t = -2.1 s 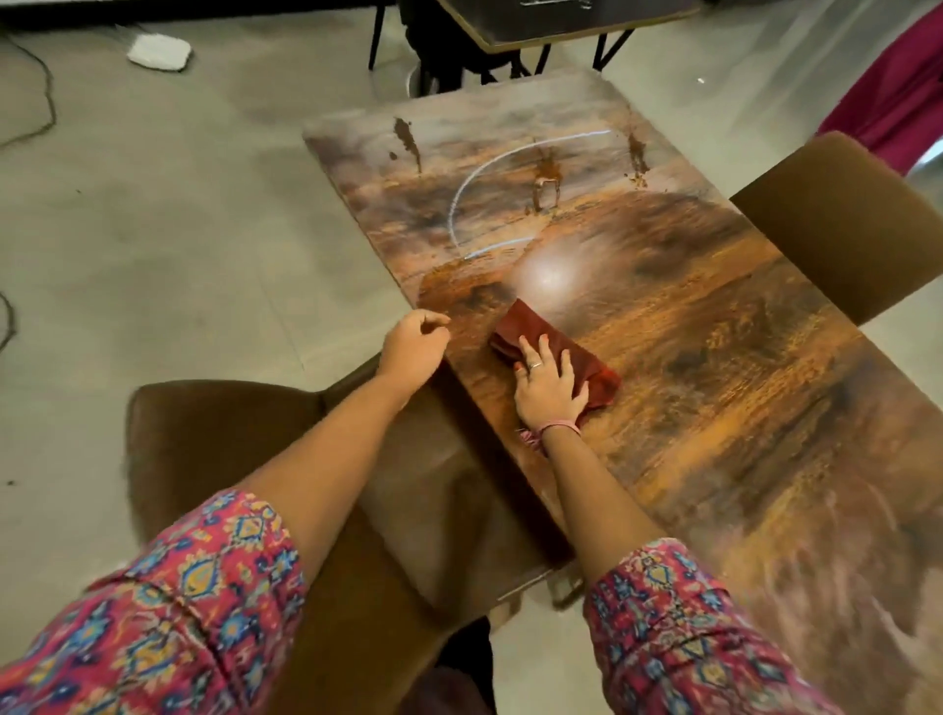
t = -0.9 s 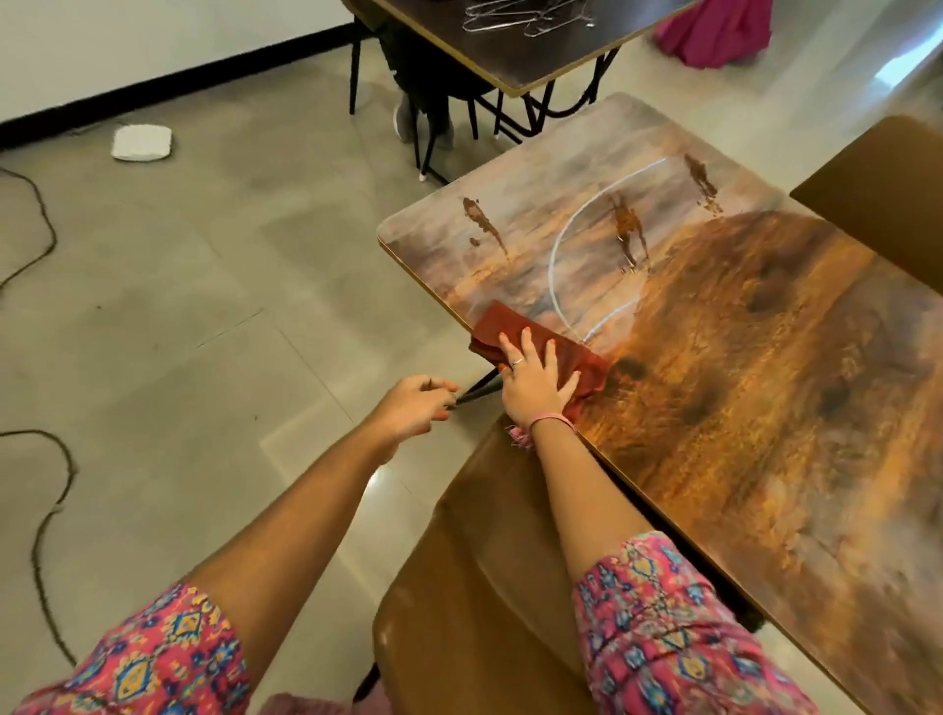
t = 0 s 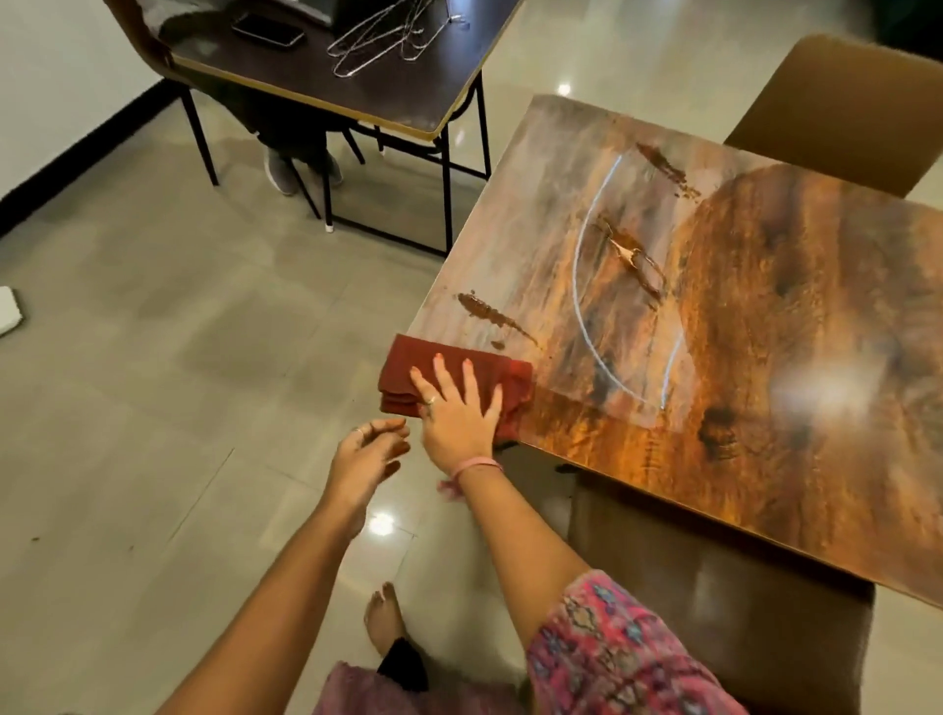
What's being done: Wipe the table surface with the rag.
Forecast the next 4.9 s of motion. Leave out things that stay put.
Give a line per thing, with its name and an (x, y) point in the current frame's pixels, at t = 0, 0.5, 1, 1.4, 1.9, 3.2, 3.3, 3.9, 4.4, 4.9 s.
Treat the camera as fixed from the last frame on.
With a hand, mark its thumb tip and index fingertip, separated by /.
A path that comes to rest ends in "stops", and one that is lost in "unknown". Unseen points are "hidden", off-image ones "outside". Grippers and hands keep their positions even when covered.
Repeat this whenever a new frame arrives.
dark red folded rag: (457, 386) (720, 460) (433, 376) (498, 287) (477, 380) (488, 284) (501, 245) (494, 316) (657, 234) (617, 375)
left hand: (399, 431)/(406, 424) (382, 365)/(386, 355) (357, 336)/(360, 327) (360, 343)/(364, 334) (399, 313)/(397, 309) (408, 250)/(445, 270) (408, 246)/(445, 266) (441, 224)/(453, 238) (489, 240)/(491, 224) (540, 281)/(548, 265)
right hand: (426, 405)/(413, 368) (681, 443)/(709, 426) (401, 401)/(400, 363) (470, 293)/(481, 267) (447, 401)/(455, 367) (442, 291)/(464, 263) (457, 246)/(477, 221) (451, 333)/(467, 302) (622, 224)/(644, 214) (575, 382)/(598, 356)

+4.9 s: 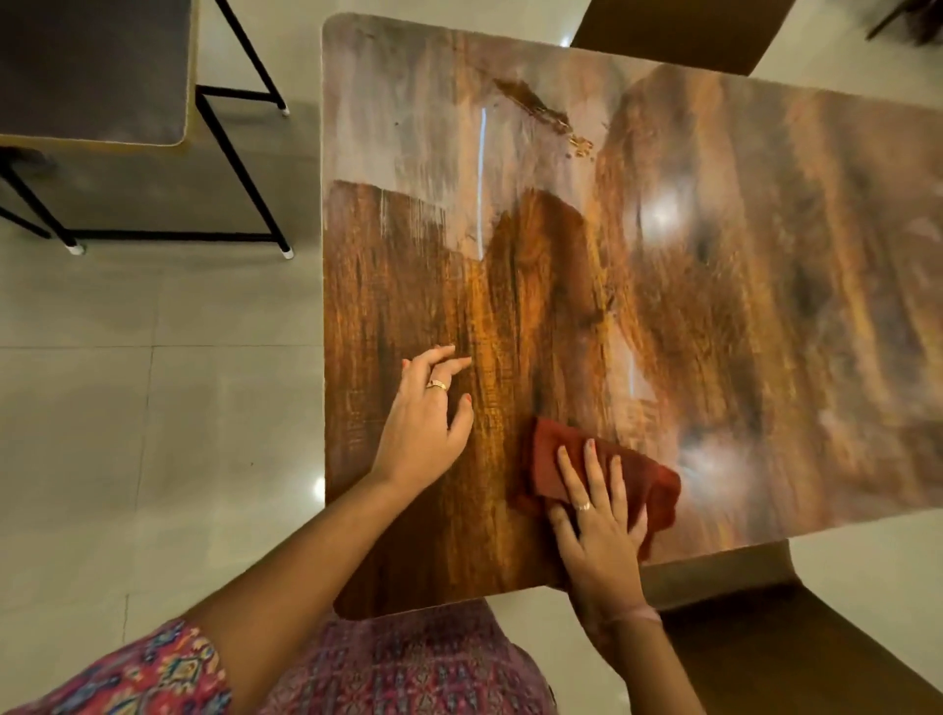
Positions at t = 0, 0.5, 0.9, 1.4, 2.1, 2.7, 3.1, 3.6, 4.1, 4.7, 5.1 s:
dark red folded rag: (600, 479) (631, 264) (595, 410) (578, 151) (463, 128) (452, 281) (379, 90) (388, 216) (380, 39) (425, 45) (456, 164)
left hand: (469, 392)/(466, 355) (500, 370)/(496, 337) (496, 332)/(485, 306) (462, 327)/(452, 305) (440, 311)/(426, 287) (427, 279)/(422, 260) (379, 270)/(371, 248) (318, 235)/(309, 201) (334, 144)/(315, 123) (328, 153)/(313, 127) (335, 153)/(313, 127)
right hand: (556, 505)/(565, 451) (589, 277)/(594, 238) (562, 452)/(546, 402) (539, 166)/(542, 127) (427, 147)/(418, 109) (430, 322)/(402, 279) (344, 118)/(329, 78) (362, 256)/(339, 203) (343, 56)/(335, 20) (386, 51)/(387, 16) (426, 198)/(422, 153)

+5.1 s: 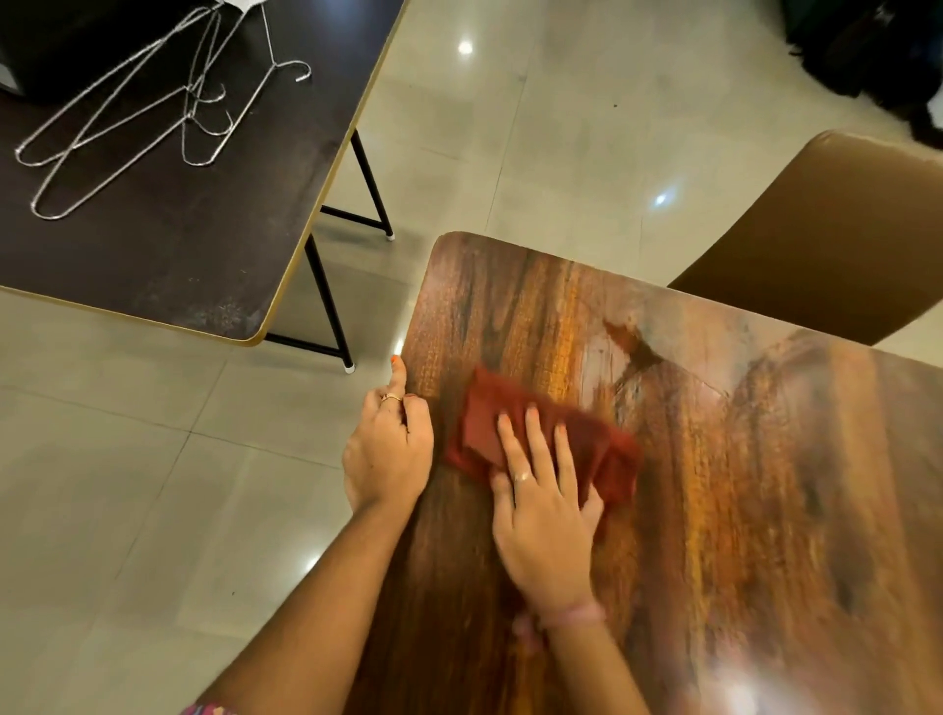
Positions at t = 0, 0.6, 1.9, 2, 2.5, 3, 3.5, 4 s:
dark red folded rag: (542, 441) (612, 316) (711, 478) (733, 408) (714, 418) (813, 340) (675, 324) (514, 274)
left hand: (406, 394)/(393, 354) (416, 395)/(394, 353) (432, 394)/(401, 354) (443, 401)/(415, 360) (469, 411)/(435, 372) (469, 405)/(434, 364) (473, 410)/(432, 368) (462, 404)/(404, 345)
right hand: (495, 472)/(505, 415) (576, 319)/(583, 284) (671, 505)/(684, 451) (694, 417)/(707, 378) (679, 441)/(679, 396) (788, 320)/(795, 308) (643, 330)/(638, 302) (483, 272)/(479, 247)

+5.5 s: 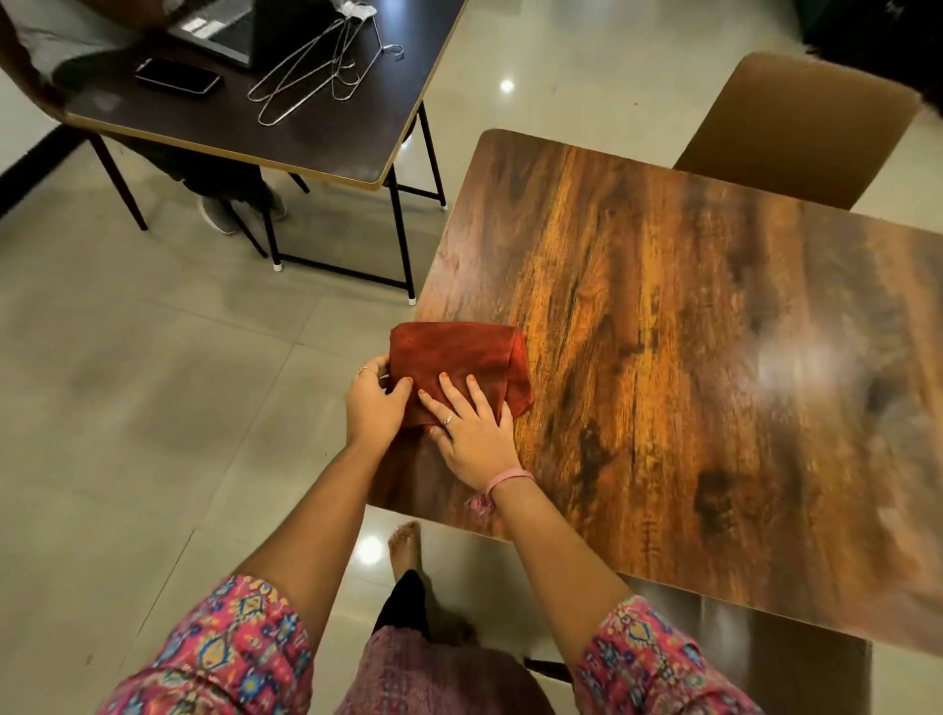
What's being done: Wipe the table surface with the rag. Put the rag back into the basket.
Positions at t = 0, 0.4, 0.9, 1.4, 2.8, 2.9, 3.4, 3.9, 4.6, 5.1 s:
dark red folded rag: (458, 373) (458, 374) (461, 332) (449, 317) (426, 435) (420, 473) (734, 551) (550, 470) (626, 543) (406, 528)
left hand: (409, 376)/(396, 356) (422, 361)/(403, 363) (422, 309)/(394, 301) (418, 297)/(393, 289) (358, 365)/(364, 381) (355, 385)/(360, 398) (365, 456)/(370, 454) (370, 475)/(375, 465) (343, 494)/(348, 490) (311, 519)/(318, 512)
right hand: (428, 424)/(422, 389) (485, 368)/(533, 339) (505, 313)/(526, 303) (457, 293)/(486, 266) (394, 477)/(383, 423) (391, 524)/(376, 468) (683, 566)/(695, 511) (493, 476)/(521, 429) (564, 530)/(604, 492) (354, 528)/(381, 478)

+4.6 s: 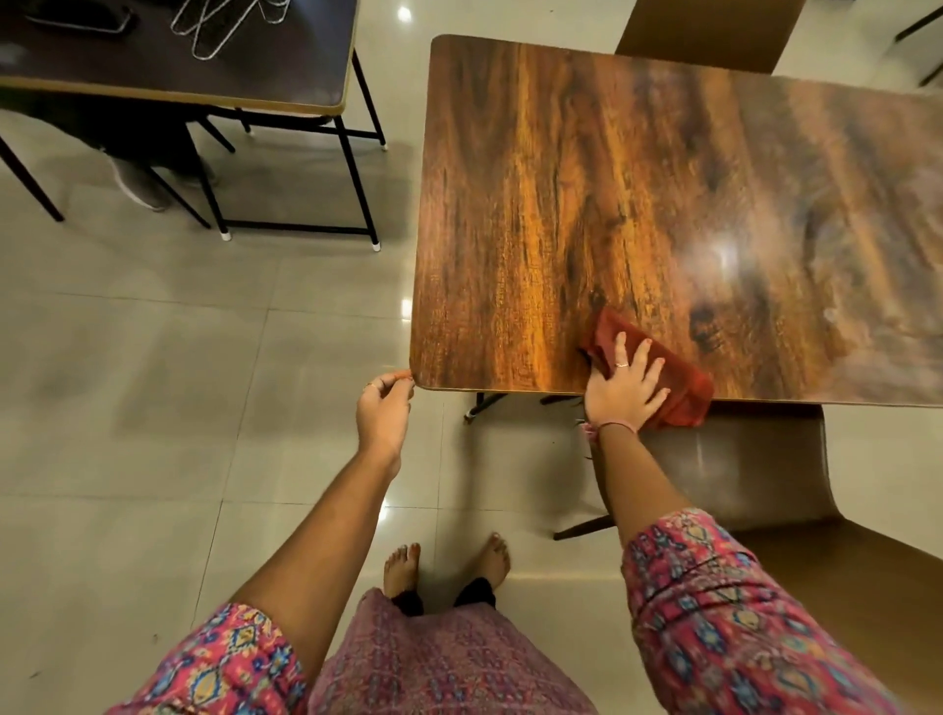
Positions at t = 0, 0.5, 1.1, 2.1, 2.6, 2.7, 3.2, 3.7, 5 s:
dark red folded rag: (647, 369) (470, 393) (469, 492) outside outside outside outside outside outside
left hand: (407, 379)/(412, 374) (387, 404)/(391, 396) (466, 464)/(472, 432) outside outside outside outside outside outside
right hand: (595, 374)/(621, 335) (427, 402)/(437, 359) (485, 444)/(469, 444) outside outside outside outside outside outside

